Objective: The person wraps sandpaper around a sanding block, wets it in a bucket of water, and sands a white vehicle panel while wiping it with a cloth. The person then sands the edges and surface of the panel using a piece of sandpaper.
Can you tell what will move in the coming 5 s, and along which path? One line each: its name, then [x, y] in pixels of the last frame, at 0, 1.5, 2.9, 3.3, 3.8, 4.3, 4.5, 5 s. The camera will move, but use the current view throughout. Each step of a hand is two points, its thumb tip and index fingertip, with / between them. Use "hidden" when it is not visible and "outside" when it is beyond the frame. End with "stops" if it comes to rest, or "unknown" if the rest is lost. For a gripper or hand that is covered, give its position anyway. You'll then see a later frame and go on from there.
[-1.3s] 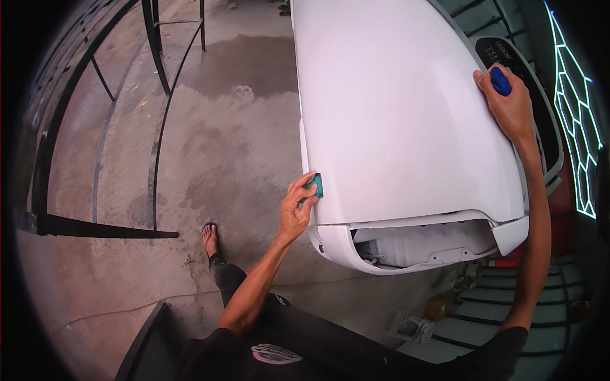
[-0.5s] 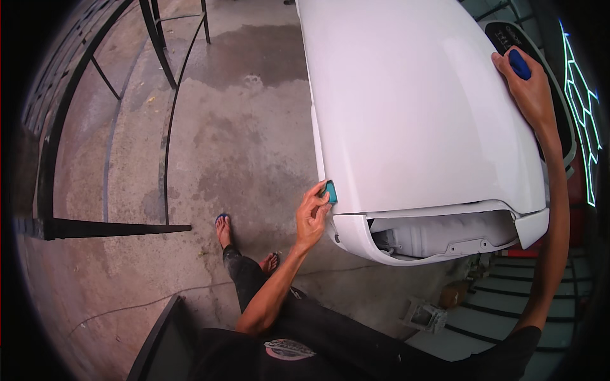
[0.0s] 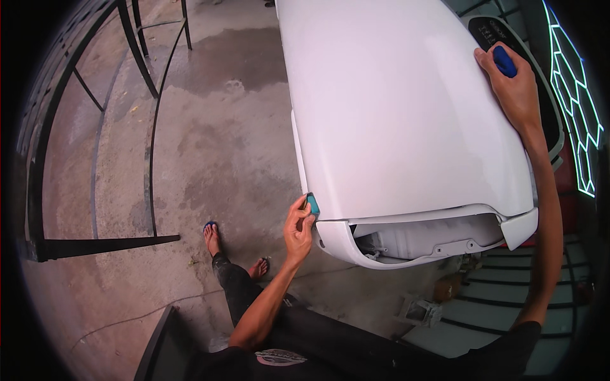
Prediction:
teal sanding block wrapped in sandpaper: [312, 204] [298, 164] [305, 190] [306, 195] [306, 184] [297, 153] [310, 167] [313, 189]
blue cloth: [504, 62] [503, 65] [510, 73] [510, 77] [508, 76] [496, 71] [508, 74] [505, 76]
left hand: [311, 210]/[311, 211] [300, 169]/[301, 175] [306, 182]/[306, 188] [307, 187]/[308, 195] [310, 183]/[307, 190] [308, 161]/[302, 164] [314, 165]/[308, 168] [316, 178]/[310, 182]
right hand: [475, 53]/[488, 68] [476, 55]/[493, 75] stops

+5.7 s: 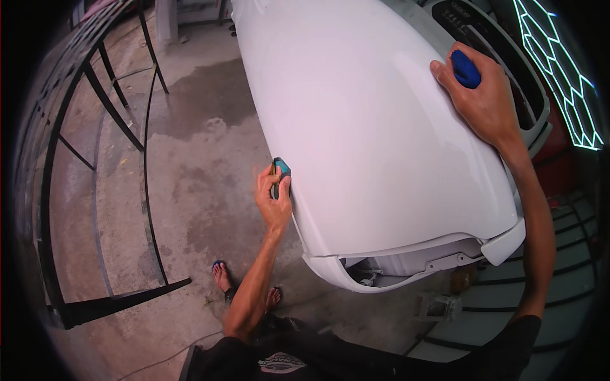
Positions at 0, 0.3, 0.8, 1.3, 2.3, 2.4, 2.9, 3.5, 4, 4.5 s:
teal sanding block wrapped in sandpaper: [280, 173] [290, 186] [293, 197] [315, 245] [329, 251] [304, 215] [277, 168] [309, 231] [300, 203] [267, 154]
blue cloth: [465, 70] [463, 69] [447, 60] [449, 60] [433, 57] [424, 51] [427, 58] [467, 83] [475, 74] [473, 71]
left hand: [292, 187]/[288, 188] [301, 199]/[298, 197] [301, 213]/[299, 209] [319, 250]/[314, 249] [325, 239]/[325, 252] [299, 199]/[303, 214] [286, 175]/[285, 183] [312, 223]/[307, 226] [301, 199]/[295, 206] [281, 162]/[275, 169]
right hand: [433, 71]/[448, 67] [435, 66]/[458, 77] [430, 67]/[446, 53] [438, 66]/[447, 69] [427, 73]/[431, 69] [420, 68]/[427, 57] [420, 72]/[426, 55] [437, 85]/[452, 77] [437, 75]/[456, 62] [434, 73]/[457, 78]

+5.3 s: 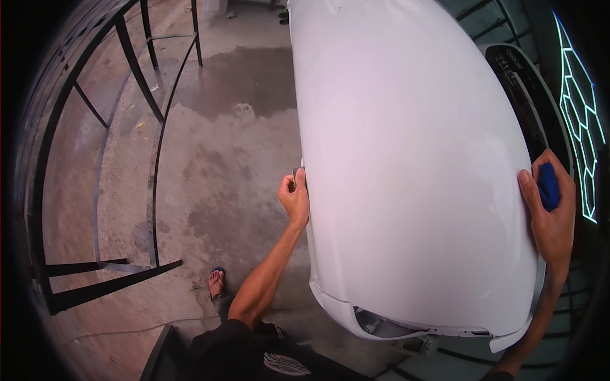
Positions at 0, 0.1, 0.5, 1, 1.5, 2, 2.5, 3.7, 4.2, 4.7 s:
teal sanding block wrapped in sandpaper: [295, 176] [308, 211] [304, 195] [313, 228] [324, 228] [334, 194] [323, 130] [378, 122] hidden hidden
blue cloth: [548, 187] [550, 192] [544, 188] [539, 180] [526, 170] [517, 160] [509, 144] [500, 128] [539, 142] hidden
left hand: [302, 181]/[301, 196] [308, 201]/[309, 216] [304, 187]/[306, 202] [319, 216]/[313, 226] [332, 211]/[323, 221] [344, 200]/[332, 210] [338, 149]/[328, 158] [396, 141]/[379, 147] [194, 294]/[187, 297] [181, 315]/[183, 322]
right hand: [519, 174]/[530, 170] [520, 178]/[530, 175] [515, 174]/[529, 180] [512, 174]/[525, 178] [507, 171]/[516, 163] [503, 164]/[507, 159] [495, 154]/[498, 150] [487, 154]/[487, 137] [520, 137]/[527, 125] unknown

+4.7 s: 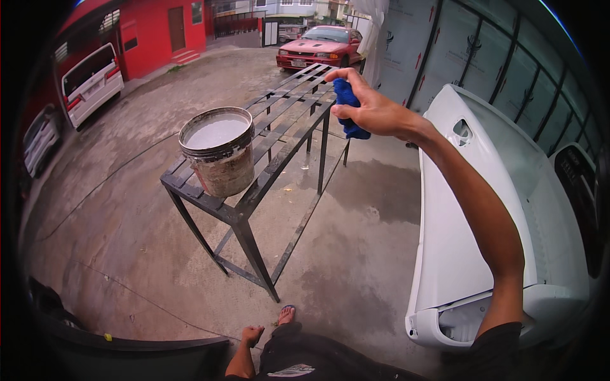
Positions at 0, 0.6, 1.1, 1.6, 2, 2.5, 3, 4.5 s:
teal sanding block wrapped in sandpaper: hidden hidden hidden [468, 176] [486, 153] [486, 143] [493, 167] [492, 156]
blue cloth: [349, 108] [313, 84] [293, 73] [493, 139] [500, 140] [510, 189] [507, 191] [498, 180]
left hand: [263, 329]/[259, 335] [246, 314]/[242, 327] [278, 296]/[271, 299] [468, 178]/[464, 168] [494, 161]/[493, 153] [489, 146]/[489, 141] [496, 165]/[498, 160] [495, 158]/[494, 154]
right hand: [332, 113]/[331, 86] [199, 158]/[204, 145] [292, 66]/[290, 62] [481, 126]/[482, 121] [494, 139]/[497, 144] [503, 182]/[507, 187] [498, 197]/[503, 191] [485, 192]/[489, 190]

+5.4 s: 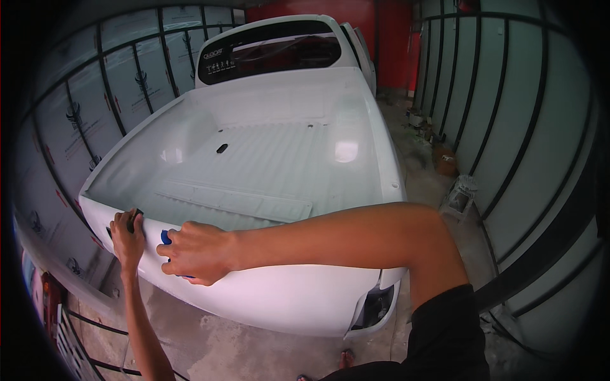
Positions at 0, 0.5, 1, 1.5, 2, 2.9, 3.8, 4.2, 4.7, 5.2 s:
teal sanding block wrapped in sandpaper: [133, 219] [126, 218] [126, 214] [163, 228] [118, 214] [175, 222] [127, 212] [139, 214] [185, 252] [191, 257]
blue cloth: [167, 240] [168, 244] [182, 252] [194, 251] [183, 252] [198, 250] [189, 254] [190, 254] [201, 248] [197, 227]
left hand: [133, 218]/[128, 211] [136, 217]/[132, 212] [134, 210]/[129, 209] [165, 218]/[159, 212] [130, 211]/[126, 212] [174, 215]/[165, 212] [135, 216]/[132, 211] [144, 216]/[142, 211] [182, 243]/[170, 239] [193, 249]/[175, 246]
right hand: [190, 272]/[184, 263] [189, 278]/[186, 269] [195, 275]/[188, 266] [205, 271]/[199, 263] [198, 274]/[192, 267] [209, 268]/[201, 260] [202, 271]/[195, 264] [206, 271]/[197, 264] [214, 267]/[203, 258] [208, 244]/[194, 243]

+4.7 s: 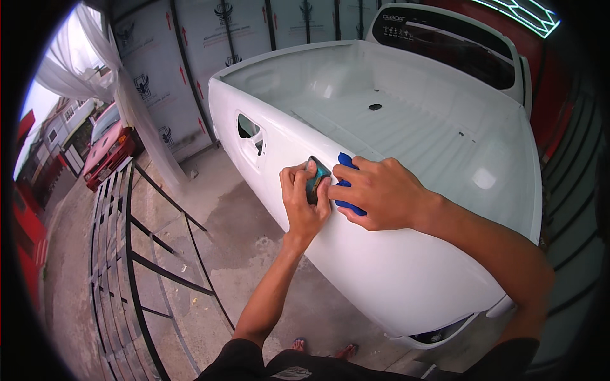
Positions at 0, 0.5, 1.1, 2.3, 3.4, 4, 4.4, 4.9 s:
teal sanding block wrapped in sandpaper: [316, 178] [320, 186] [320, 157] [297, 149] [269, 132] [294, 186] [297, 197] [260, 161]
blue cloth: [346, 184] [350, 162] [289, 114] [369, 170] [360, 174] [366, 171] [369, 169] [357, 169]
left hand: [318, 168]/[309, 158] [326, 180]/[310, 167] [312, 152]/[299, 140] [302, 146]/[293, 139] [289, 134]/[281, 132] [291, 169]/[283, 169] [293, 180]/[287, 181] [273, 157]/[265, 157]
right hand: [346, 208]/[342, 194] [349, 183]/[337, 175] [281, 118]/[288, 111] [361, 174]/[363, 163] [355, 178]/[358, 167] [356, 176]/[359, 162] [358, 172]/[361, 162] [352, 174]/[355, 164]

